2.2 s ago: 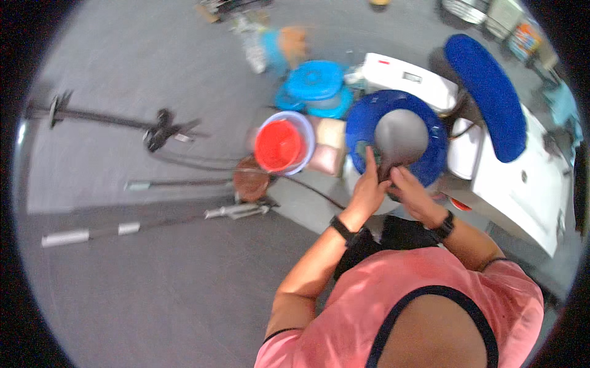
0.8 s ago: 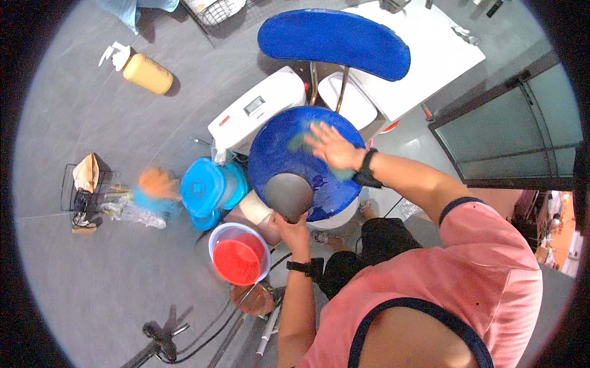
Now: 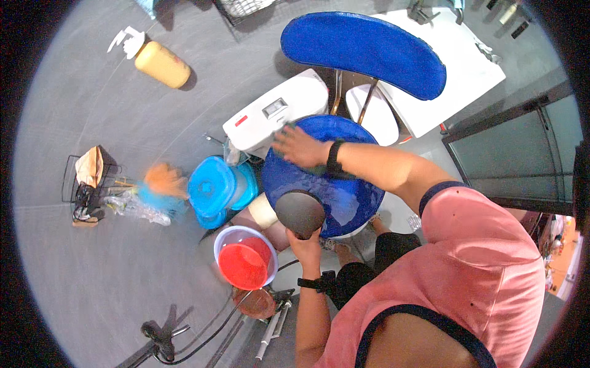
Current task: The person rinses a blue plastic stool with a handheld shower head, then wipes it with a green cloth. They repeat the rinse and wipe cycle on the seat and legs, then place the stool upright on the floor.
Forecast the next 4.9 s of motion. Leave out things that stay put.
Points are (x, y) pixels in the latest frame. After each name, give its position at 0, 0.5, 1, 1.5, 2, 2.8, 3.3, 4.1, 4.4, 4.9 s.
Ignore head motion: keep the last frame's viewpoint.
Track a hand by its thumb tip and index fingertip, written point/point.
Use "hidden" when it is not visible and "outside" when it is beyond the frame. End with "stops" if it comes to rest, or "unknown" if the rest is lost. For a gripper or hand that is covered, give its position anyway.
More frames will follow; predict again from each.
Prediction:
blue stool with backrest: (324, 177) (324, 177) (324, 177) (324, 177) (324, 177) (324, 177) (324, 177) (324, 177) (324, 177) (309, 188)
round gray handheld shower head: (300, 213) (282, 219) (282, 220) (282, 214) (288, 205) (286, 216) (289, 217) (289, 212) stops
green cloth: (295, 151) (308, 141) (332, 144) (342, 209) (336, 153) (323, 98) (304, 108) (339, 181) (321, 174) (354, 40)
left hand: (319, 227)/(295, 220) (303, 231)/(281, 226) (304, 231)/(280, 226) (300, 229)/(279, 225) (307, 223)/(282, 217) (304, 233)/(280, 227) (306, 233)/(279, 227) (303, 230)/(276, 218) (305, 228)/(281, 217) (306, 223)/(284, 215)
right hand: (290, 161)/(275, 148) (294, 135)/(284, 126) (327, 139)/(311, 123) (323, 229)/(308, 222) (330, 172)/(314, 165) (334, 106)/(322, 92) (317, 112)/(301, 100) (340, 192)/(331, 183) (317, 175)/(309, 168) (340, 31)/(340, 4)

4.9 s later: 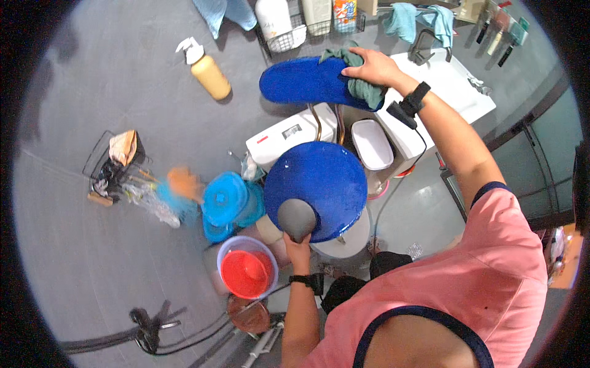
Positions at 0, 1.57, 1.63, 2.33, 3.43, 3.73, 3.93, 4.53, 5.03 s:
blue stool with backrest: (315, 190) (311, 285) (312, 285) (291, 273) (287, 279) (284, 283) (288, 278) (284, 282) (284, 282)
round gray handheld shower head: (297, 218) (288, 280) (291, 277) (293, 270) (354, 248) (351, 224) (351, 226) (354, 235) (356, 236)
green cloth: (357, 77) (375, 210) (377, 210) (360, 207) (366, 221) (370, 219) (365, 212) (336, 203) (348, 217)
left hand: (310, 233)/(290, 225) (300, 299)/(283, 295) (304, 291)/(288, 288) (300, 287)/(286, 283) (369, 247)/(359, 259) (361, 229)/(349, 232) (364, 227)/(354, 233) (365, 234)/(356, 242) (360, 244)/(352, 245)
right hand: (347, 70)/(348, 49) (371, 199)/(368, 193) (373, 200)/(369, 193) (352, 197)/(352, 194) (358, 209)/(363, 207) (360, 213)/(362, 209) (357, 202)/(357, 196) (350, 216)/(340, 221) (354, 220)/(336, 215)

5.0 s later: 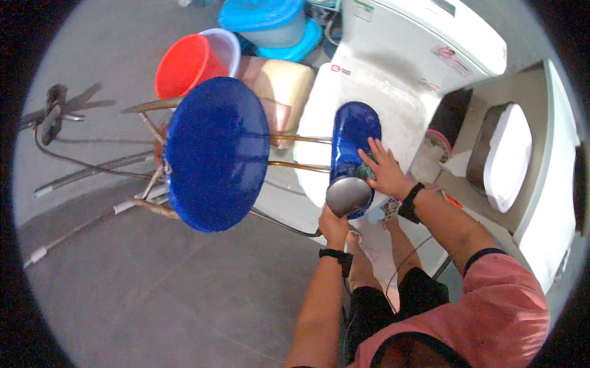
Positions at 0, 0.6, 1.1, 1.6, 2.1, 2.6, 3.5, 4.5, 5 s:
blue stool with backrest: (217, 155) (209, 171) (281, 173) (266, 93) (238, 88) stops
round gray handheld shower head: (348, 196) (334, 200) (385, 220) (358, 193) (335, 181) (330, 216) (314, 210) (291, 213) (313, 196)
green cloth: (368, 170) (349, 148) (394, 147) (396, 163) (371, 148) (415, 129) (376, 126) (343, 158) (341, 145)
left hand: (343, 209)/(334, 199) (332, 214)/(326, 207) (371, 234)/(368, 228) (342, 209)/(334, 197) (335, 197)/(322, 187) (330, 223)/(320, 211) (324, 235)/(311, 222) (320, 232)/(312, 221) (336, 212)/(332, 208)
right hand: (369, 180)/(359, 151) (319, 141)/(321, 131) (394, 156)/(391, 149) (388, 133)/(388, 125) (376, 161)/(366, 142) (423, 98)/(411, 90) (383, 145)/(379, 133) (358, 167)/(356, 163) (358, 158)/(351, 151)

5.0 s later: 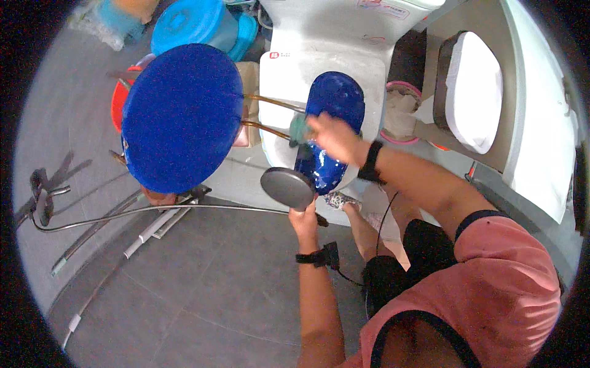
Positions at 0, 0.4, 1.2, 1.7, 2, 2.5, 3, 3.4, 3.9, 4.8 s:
round gray handheld shower head: (288, 188) (275, 182) (278, 181) (283, 180) (305, 154) (311, 134) (314, 152) (317, 155) (289, 168) (310, 203)
green cloth: (301, 130) (320, 159) (314, 165) (346, 61) stops
left hand: (313, 197)/(310, 193) (303, 188)/(303, 183) (306, 187)/(304, 183) (305, 199)/(289, 192) (308, 214)/(279, 179) (52, 213)/(63, 200) (48, 208)/(56, 200) (47, 211)/(54, 199) (224, 224)/(221, 209) (319, 214)/(293, 201)
right hand: (320, 139)/(311, 134) (313, 176)/(305, 172) (328, 179)/(323, 175) (333, 141)/(335, 117) (304, 190)/(292, 192) (306, 159)/(289, 161) (307, 171)/(294, 171) (306, 176)/(289, 186) (277, 202)/(282, 210) (363, 88)/(355, 71)

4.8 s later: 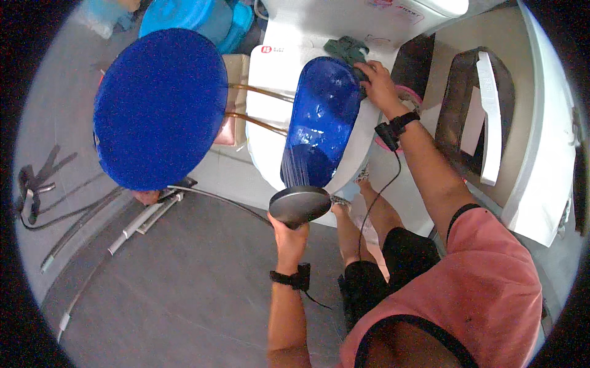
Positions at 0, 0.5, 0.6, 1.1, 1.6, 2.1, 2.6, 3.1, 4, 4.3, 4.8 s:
round gray handheld shower head: (300, 204) (282, 193) (282, 194) (278, 184) (284, 181) (283, 183) (286, 180) (293, 182) (280, 186) (305, 175) (291, 160)
green cloth: (348, 52) (340, 127) (321, 141) (321, 141) (321, 141) (321, 141) (321, 141) (321, 141) (315, 157) (319, 74) (310, 88)
white tissue box lid: (490, 118) (490, 118) (490, 118) (490, 118) (506, 117) (494, 118) (505, 120) (486, 113) (494, 105) stops
left hand: (309, 217)/(281, 201) (302, 203)/(287, 199) (303, 203)/(288, 201) (299, 200)/(280, 188) (303, 198)/(286, 184) (303, 199)/(285, 184) (301, 195)/(284, 183) (311, 196)/(293, 184) (306, 196)/(300, 190) (316, 187)/(302, 180) (313, 169)/(299, 163)
right hand: (364, 81)/(357, 63) (349, 158)/(351, 141) (351, 171)/(352, 153) (476, 152)/(450, 146) (472, 156)/(459, 154) (474, 157)/(444, 162) (450, 217)/(433, 202) (481, 121)/(457, 90) (312, 182)/(301, 178) (335, 98)/(318, 84) (328, 102)/(310, 91)

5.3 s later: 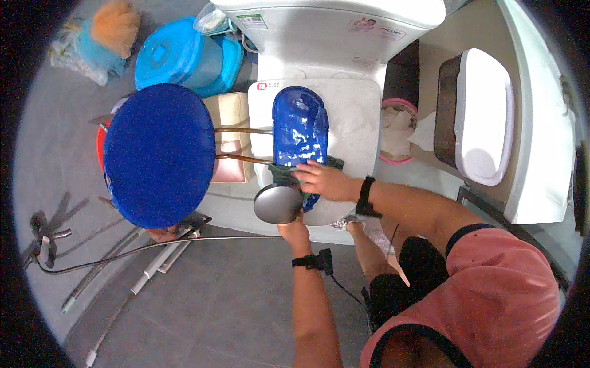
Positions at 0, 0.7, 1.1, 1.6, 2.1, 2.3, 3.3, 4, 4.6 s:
round gray handheld shower head: (278, 203) (281, 202) (281, 202) (288, 193) (242, 181) (232, 174) (244, 252) (262, 248) (188, 231)
green cloth: (302, 172) (303, 130) (300, 129) (293, 93) (315, 94) (299, 100) (291, 127) (302, 137) (234, 164)
left hand: (302, 209)/(293, 203) (303, 206)/(292, 202) (301, 207)/(291, 201) (296, 203)/(280, 192) (279, 199)/(247, 187) (274, 193)/(238, 180) (272, 261)/(251, 255) (281, 254)/(266, 249) (211, 234)/(185, 235)
right hand: (312, 184)/(300, 182) (318, 149)/(303, 144) (284, 143)/(274, 137) (302, 106)/(290, 89) (316, 112)/(320, 94) (293, 115)/(289, 96) (309, 139)/(298, 132) (307, 148)/(297, 141) (238, 173)/(226, 153)

